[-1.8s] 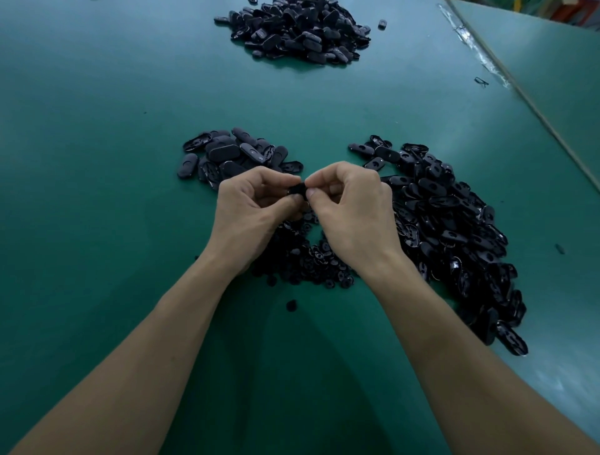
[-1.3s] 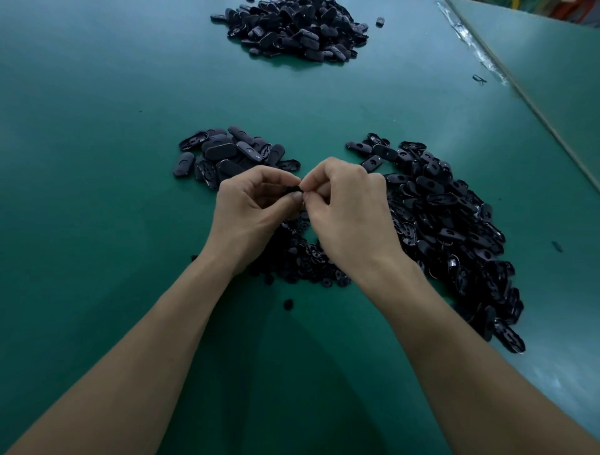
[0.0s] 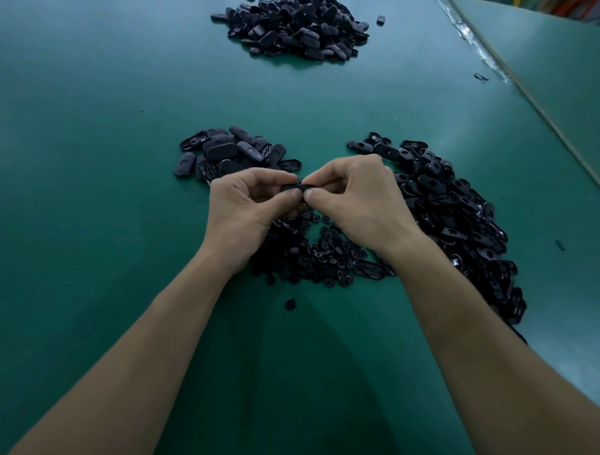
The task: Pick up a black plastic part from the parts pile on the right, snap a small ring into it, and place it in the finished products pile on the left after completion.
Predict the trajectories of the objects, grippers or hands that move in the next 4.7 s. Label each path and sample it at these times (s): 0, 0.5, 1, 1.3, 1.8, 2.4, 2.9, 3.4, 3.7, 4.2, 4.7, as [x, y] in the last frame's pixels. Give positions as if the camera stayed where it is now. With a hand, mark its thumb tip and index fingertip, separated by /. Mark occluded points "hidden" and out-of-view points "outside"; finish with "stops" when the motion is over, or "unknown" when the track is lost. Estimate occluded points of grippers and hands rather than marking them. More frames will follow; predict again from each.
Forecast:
black oval plastic part: [298, 189] [265, 154] [255, 153] [249, 153] [238, 152] stops
black oval plastic part: hidden hidden hidden hidden [383, 174] [308, 184] [302, 185] [294, 173] [294, 178] [301, 184] [300, 184]
small black ring: hidden hidden hidden hidden hidden hidden hidden [312, 216] [318, 199] [319, 187] [314, 186]
left hand: [300, 195]/[295, 181] [260, 170]/[256, 150] [269, 176]/[243, 126] [276, 175]/[274, 160] [284, 180]/[284, 169] [302, 188]/[297, 177] [294, 185]/[295, 174] [283, 178]/[283, 173] [285, 181]/[288, 170] [292, 186]/[294, 172] [292, 189]/[295, 173]
right hand: [309, 191]/[302, 183] [387, 187]/[373, 157] [391, 177]/[395, 166] [393, 179]/[386, 169] [385, 179]/[385, 160] [315, 187]/[313, 177] [317, 181]/[313, 185] [308, 216]/[312, 213] [318, 199]/[324, 201] [320, 182]/[317, 171] [318, 189]/[316, 179]

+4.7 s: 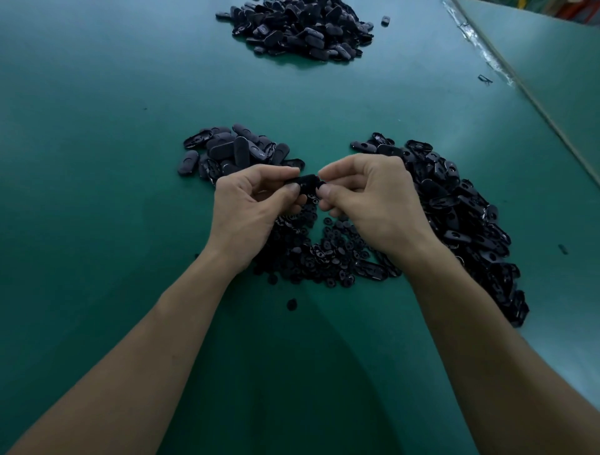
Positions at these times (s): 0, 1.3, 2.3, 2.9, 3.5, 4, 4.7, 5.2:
black oval plastic part: [304, 184] [302, 188] [300, 185] [300, 186] [266, 155] [257, 154] [244, 153] [244, 153]
black oval plastic part: hidden hidden hidden hidden hidden hidden [348, 167] [308, 176]
left hand: [296, 189]/[299, 173] [306, 199]/[306, 181] [302, 190]/[298, 170] [304, 194]/[299, 176] [266, 169]/[261, 144] [272, 171]/[243, 139] [296, 183]/[297, 169] [306, 190]/[303, 175]
right hand: [321, 189]/[320, 179] [315, 188]/[310, 186] [310, 190]/[304, 177] [312, 187]/[307, 181] [374, 177]/[366, 150] [361, 173]/[353, 167] [354, 165]/[357, 155] [322, 178]/[324, 171]

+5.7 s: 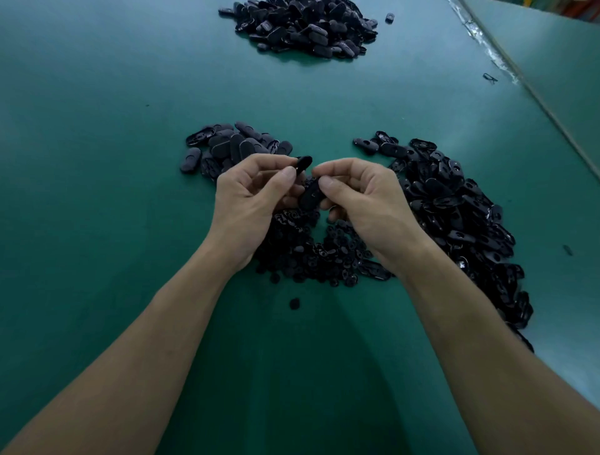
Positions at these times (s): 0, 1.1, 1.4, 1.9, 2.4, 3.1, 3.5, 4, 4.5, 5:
black oval plastic part: [300, 166] [309, 187] [312, 185] [309, 182] [306, 177] [306, 178] [307, 179] [308, 181] [305, 179] [302, 180]
black oval plastic part: [312, 194] [334, 215] [335, 207] [362, 171] [351, 171] [351, 171] hidden hidden hidden hidden
small black ring: hidden hidden hidden hidden [348, 195] [348, 189] [330, 180] [321, 184] hidden hidden
left hand: [290, 173]/[295, 165] [297, 180]/[293, 167] [306, 185]/[306, 172] [299, 183]/[301, 169] [296, 181]/[296, 171] [297, 182]/[297, 172] [297, 182]/[298, 172] [301, 185]/[298, 175] stops
right hand: [321, 183]/[314, 178] [314, 186]/[314, 200] [319, 175]/[318, 188] [373, 166]/[374, 156] [347, 198]/[352, 195] [352, 187]/[347, 184] [337, 170]/[333, 184] [321, 177]/[315, 164] [316, 180]/[311, 171] [316, 177]/[309, 172]

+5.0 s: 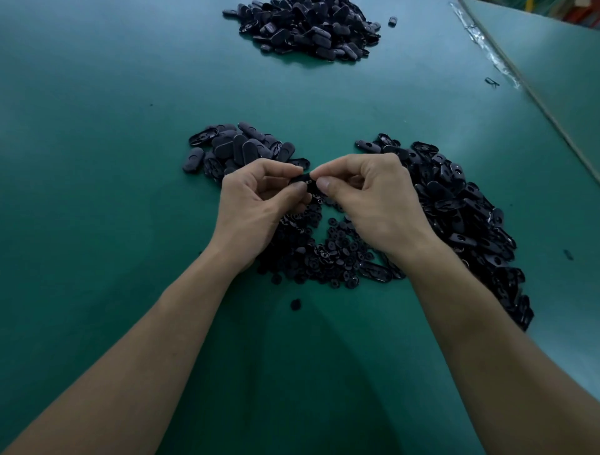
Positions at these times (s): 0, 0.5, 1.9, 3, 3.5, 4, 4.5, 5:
black oval plastic part: [305, 181] [305, 183] [308, 185] [309, 187] [309, 187] [301, 173] [285, 165] [268, 156]
black oval plastic part: [350, 171] [350, 171] [350, 171] [350, 171] [350, 171] [350, 171] [350, 171] [347, 158]
left hand: [303, 188]/[300, 175] [309, 193]/[305, 179] [309, 199]/[309, 180] [310, 195]/[306, 175] [307, 196]/[304, 181] [297, 180]/[292, 169] [274, 171]/[245, 142] [292, 175]/[275, 135]
right hand: [319, 179]/[311, 173] [315, 182]/[311, 178] [312, 185]/[316, 187] [316, 189]/[320, 184] [317, 190]/[318, 185] [346, 160]/[335, 152] [359, 156]/[356, 147] [349, 165]/[357, 161]

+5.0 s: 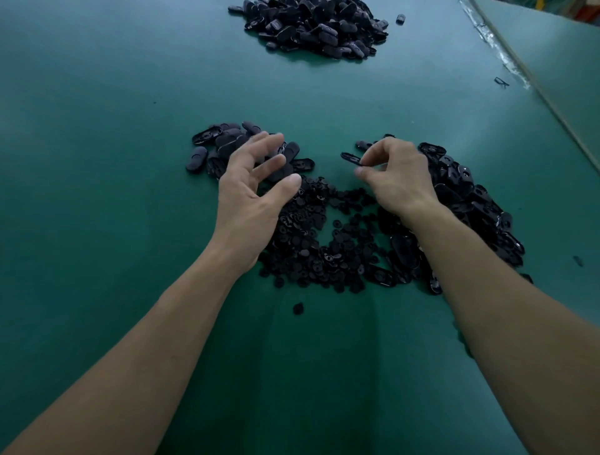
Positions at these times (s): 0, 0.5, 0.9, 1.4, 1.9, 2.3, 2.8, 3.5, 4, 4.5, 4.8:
black oval plastic part: [274, 157] [257, 149] stops
black oval plastic part: [353, 159] [315, 190] [312, 187] [305, 173] [303, 168] [308, 170] [308, 178] [306, 181] [308, 182] [307, 182] [299, 180]
small black ring: hidden hidden hidden hidden [313, 222] [318, 211] [319, 178] hidden hidden hidden hidden
left hand: [297, 177]/[280, 136] [307, 178]/[308, 174] [310, 187]/[309, 175] [313, 182]/[304, 159] [298, 176]/[291, 143] [301, 179]/[304, 162] [310, 187]/[304, 165] [308, 191]/[307, 178] [309, 191]/[308, 179] [311, 190]/[309, 178] [305, 190]/[303, 176]
right hand: [355, 166]/[363, 163] [316, 195]/[328, 190] [324, 183]/[327, 186] [318, 183]/[320, 189] [310, 223]/[312, 221] [320, 210]/[317, 210] [317, 184]/[321, 169] [317, 181]/[312, 177] [321, 181]/[315, 180] [320, 179]/[311, 177] [320, 179]/[304, 169]

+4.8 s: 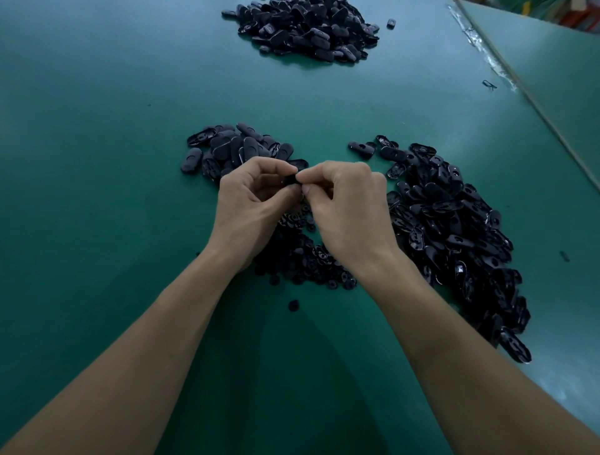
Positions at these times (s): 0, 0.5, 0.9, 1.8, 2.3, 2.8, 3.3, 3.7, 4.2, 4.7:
black oval plastic part: [292, 180] [298, 182] [301, 182] [298, 181] [249, 140] hidden hidden hidden hidden hidden
black oval plastic part: hidden hidden hidden hidden hidden hidden [390, 182] [305, 171] [306, 184] [302, 173]
left hand: [298, 189]/[295, 176] [300, 187]/[295, 174] [304, 190]/[299, 173] [300, 187]/[294, 173] [273, 173]/[240, 136] [290, 189]/[249, 124] [300, 187]/[294, 157] [308, 181]/[305, 165] [298, 178]/[298, 175] [290, 177]/[294, 167]
right hand: [312, 178]/[297, 169] [309, 181]/[302, 161] [311, 185]/[308, 176] [312, 182]/[304, 173] [376, 186]/[374, 164] [377, 191]/[380, 183] [398, 185]/[386, 169] [306, 184]/[308, 162] [309, 182]/[310, 181] [303, 212]/[304, 201]

